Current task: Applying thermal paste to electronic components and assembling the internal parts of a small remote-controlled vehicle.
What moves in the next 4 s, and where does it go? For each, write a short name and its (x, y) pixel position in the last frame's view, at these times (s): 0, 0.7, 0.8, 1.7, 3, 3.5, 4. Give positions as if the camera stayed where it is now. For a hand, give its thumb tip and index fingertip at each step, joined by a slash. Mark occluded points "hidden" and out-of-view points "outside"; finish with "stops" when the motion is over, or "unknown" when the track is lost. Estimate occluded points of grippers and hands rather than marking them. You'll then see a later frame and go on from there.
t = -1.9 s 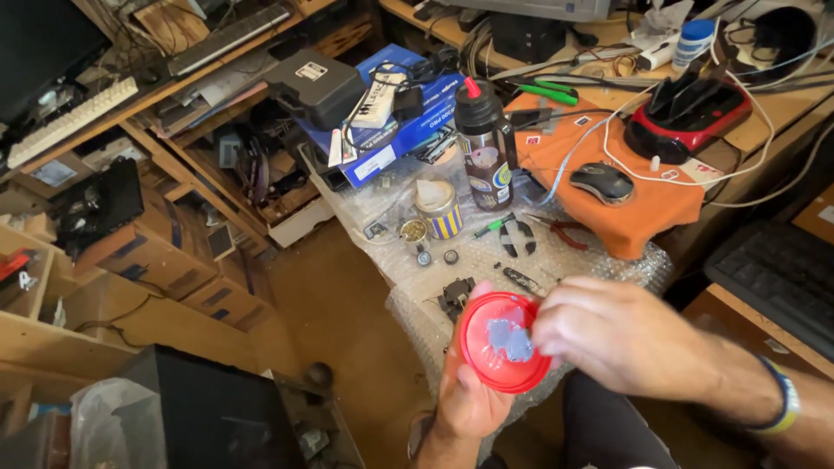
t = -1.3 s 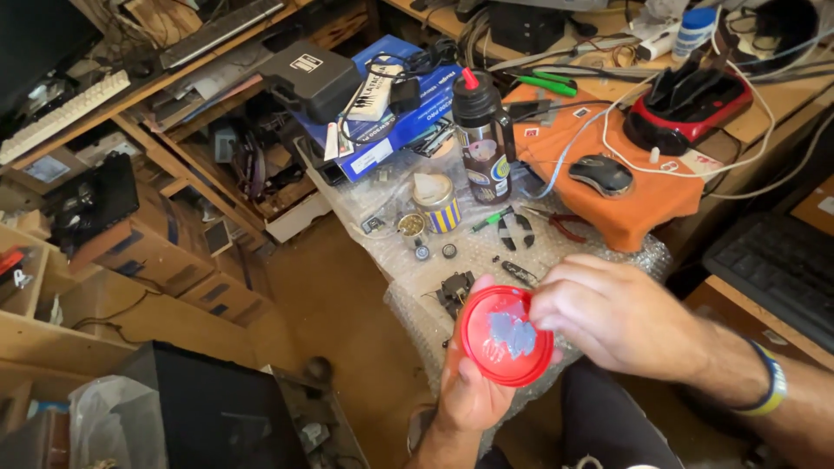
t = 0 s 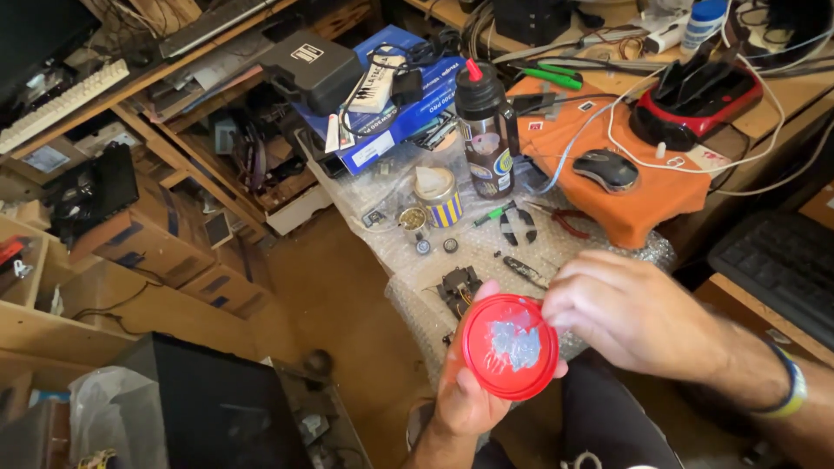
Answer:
right hand: (558, 327)/(553, 316) (555, 344)/(544, 332) (561, 356)/(546, 350) (550, 366)/(540, 357) (549, 361)/(540, 350) (551, 374)/(542, 363) (557, 362)/(548, 353)

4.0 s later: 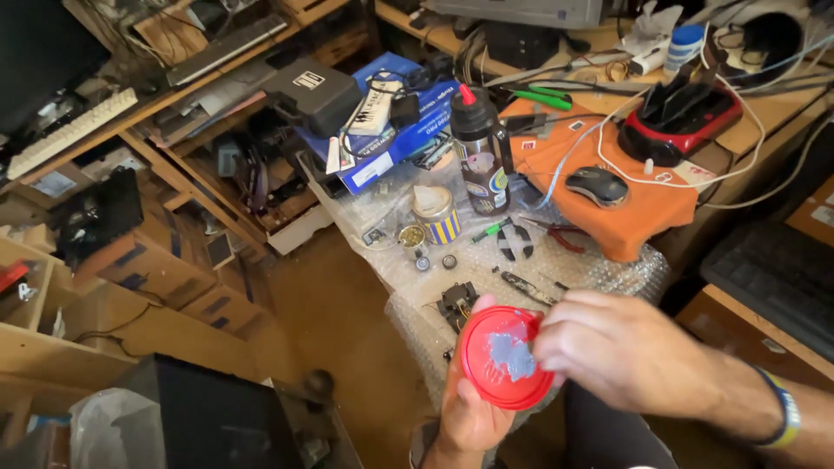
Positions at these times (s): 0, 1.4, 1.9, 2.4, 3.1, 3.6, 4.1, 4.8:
thin metal applicator rod: hidden (532, 360) (530, 373) (536, 359) (533, 353) (530, 356) (527, 344) (522, 343)
left hand: (466, 389)/(488, 302) (477, 411)/(470, 309) (475, 410)/(471, 308) stops
right hand: (551, 368)/(543, 361) (541, 368)/(541, 362) (546, 381)/(544, 376) (547, 367)/(548, 361) (546, 361)/(546, 353) (542, 366)/(544, 360) (540, 347)/(543, 343) (533, 351)/(537, 344)

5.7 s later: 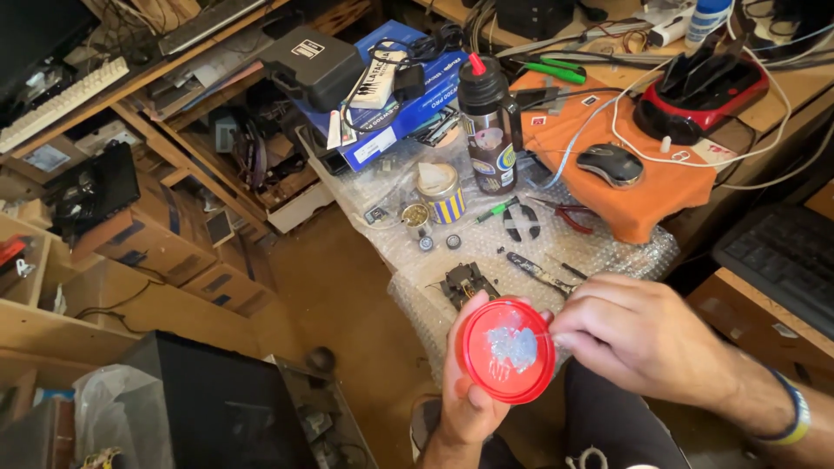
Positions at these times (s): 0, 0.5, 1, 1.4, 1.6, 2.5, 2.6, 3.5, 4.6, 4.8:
round red plastic lid with gray paste: (507, 352) (507, 353) (507, 351) (504, 350) (503, 352) (505, 354) (505, 354) (532, 388) (553, 321) (551, 320)
thin metal applicator rod: (542, 335) (536, 344) (535, 363) (534, 362) (533, 354) (545, 357) (544, 354) (565, 315) (585, 304) (587, 301)
left hand: (477, 401)/(481, 299) (480, 408)/(481, 302) (477, 405)/(480, 298) (472, 409)/(474, 301) (471, 410)/(473, 303) (477, 415)/(471, 306) (481, 418)/(471, 310) (536, 449)/(485, 360) (574, 342)/(527, 301) (576, 374)/(544, 337)
right hand: (556, 339)/(559, 330) (544, 353)/(546, 340) (547, 368)/(549, 360) (551, 365)/(552, 355) (550, 371)/(545, 353) (566, 363)/(559, 351) (564, 355)/(557, 345) (580, 332)/(580, 341) (602, 302)/(604, 310) (604, 300)/(606, 307)

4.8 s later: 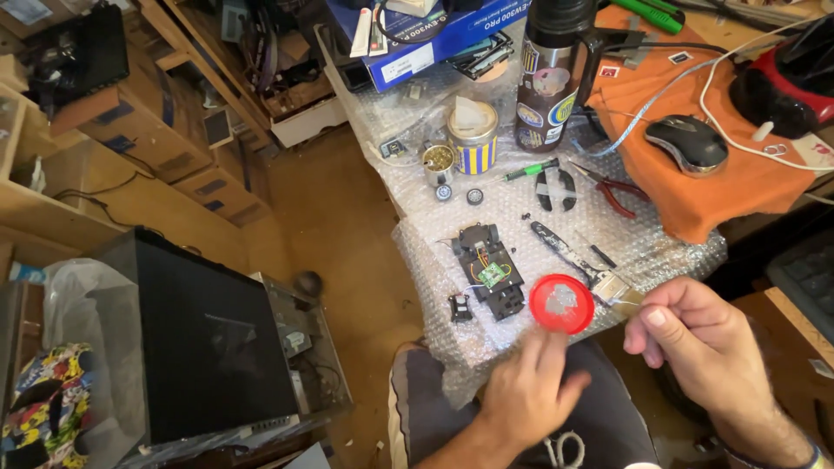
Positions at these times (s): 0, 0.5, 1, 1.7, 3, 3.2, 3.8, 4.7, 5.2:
thin metal applicator rod: (625, 304) (594, 327) (530, 314) hidden hidden hidden hidden (601, 329) (614, 369)
black toy car chassis with green circuit board and wired motor: (489, 271) (489, 271) (455, 241) (441, 252) (440, 259) (439, 255) (438, 246) (471, 248) (581, 353)
left hand: (588, 376)/(562, 329) (410, 246)/(420, 224) (444, 231)/(458, 211) (427, 255)/(438, 228) (448, 272)/(431, 247) (446, 274)/(432, 250) (450, 283)/(432, 244) (457, 251)/(440, 192) (494, 276)/(508, 194)
right hand: (648, 307)/(646, 315) (614, 334)/(606, 339) (544, 325)/(532, 323) (553, 319)/(541, 317) (563, 311)/(549, 319) (563, 308)/(549, 326) (567, 296)/(555, 315) (635, 334)/(627, 323) (646, 374)/(653, 350)

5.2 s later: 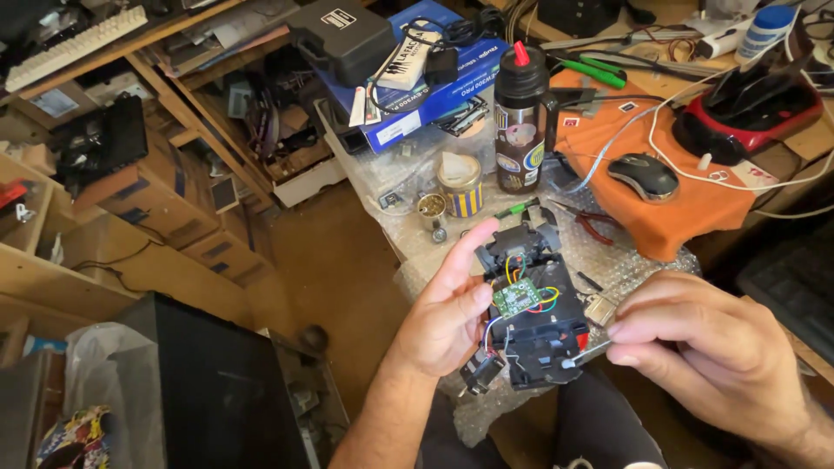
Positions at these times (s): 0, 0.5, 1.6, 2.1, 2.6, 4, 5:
thin metal applicator rod: (589, 354) (593, 343) (607, 399) (581, 391) (580, 396) (573, 403) (592, 391)
black toy car chassis with green circuit board and wired motor: (532, 305) (550, 294) (575, 319) (580, 322) stops
left hand: (487, 293)/(492, 227) (502, 279)/(505, 216) (529, 291)/(552, 231) (541, 290)/(565, 233) stops
right hand: (615, 355)/(616, 334) (621, 349)/(617, 324) (638, 388)/(634, 393) (619, 394)/(619, 394) (623, 403)/(619, 400) (612, 410)/(608, 404) (624, 398)/(609, 370)

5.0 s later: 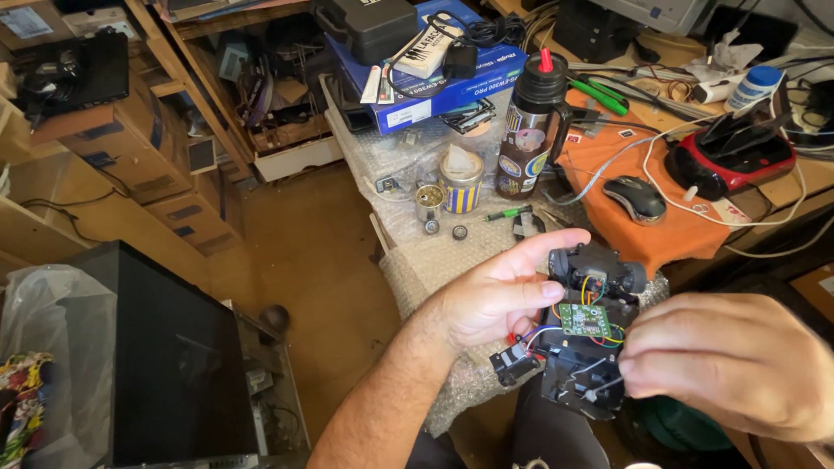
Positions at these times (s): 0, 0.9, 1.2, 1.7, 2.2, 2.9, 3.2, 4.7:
thin metal applicator rod: (606, 387) (595, 383) (592, 381) (595, 377) (590, 377) (593, 376) (591, 375) (614, 378)
black toy car chassis with green circuit board and wired motor: (589, 330) (594, 326) (593, 324) (594, 326) (594, 327) (598, 329) (599, 329) (608, 324)
left hand: (558, 293)/(582, 239) (563, 291)/(583, 236) (564, 290)/(584, 237) (565, 292)/(585, 239) (565, 294)/(585, 240) (570, 295)/(591, 241) (571, 296)/(593, 241) (593, 295)/(606, 223)
right hand: (638, 396)/(625, 368) (619, 390)/(610, 359) (618, 386)/(610, 358) (619, 383)/(612, 352) (619, 383)/(611, 355) (627, 384)/(612, 359) (630, 383)/(612, 365) (666, 389)/(654, 389)

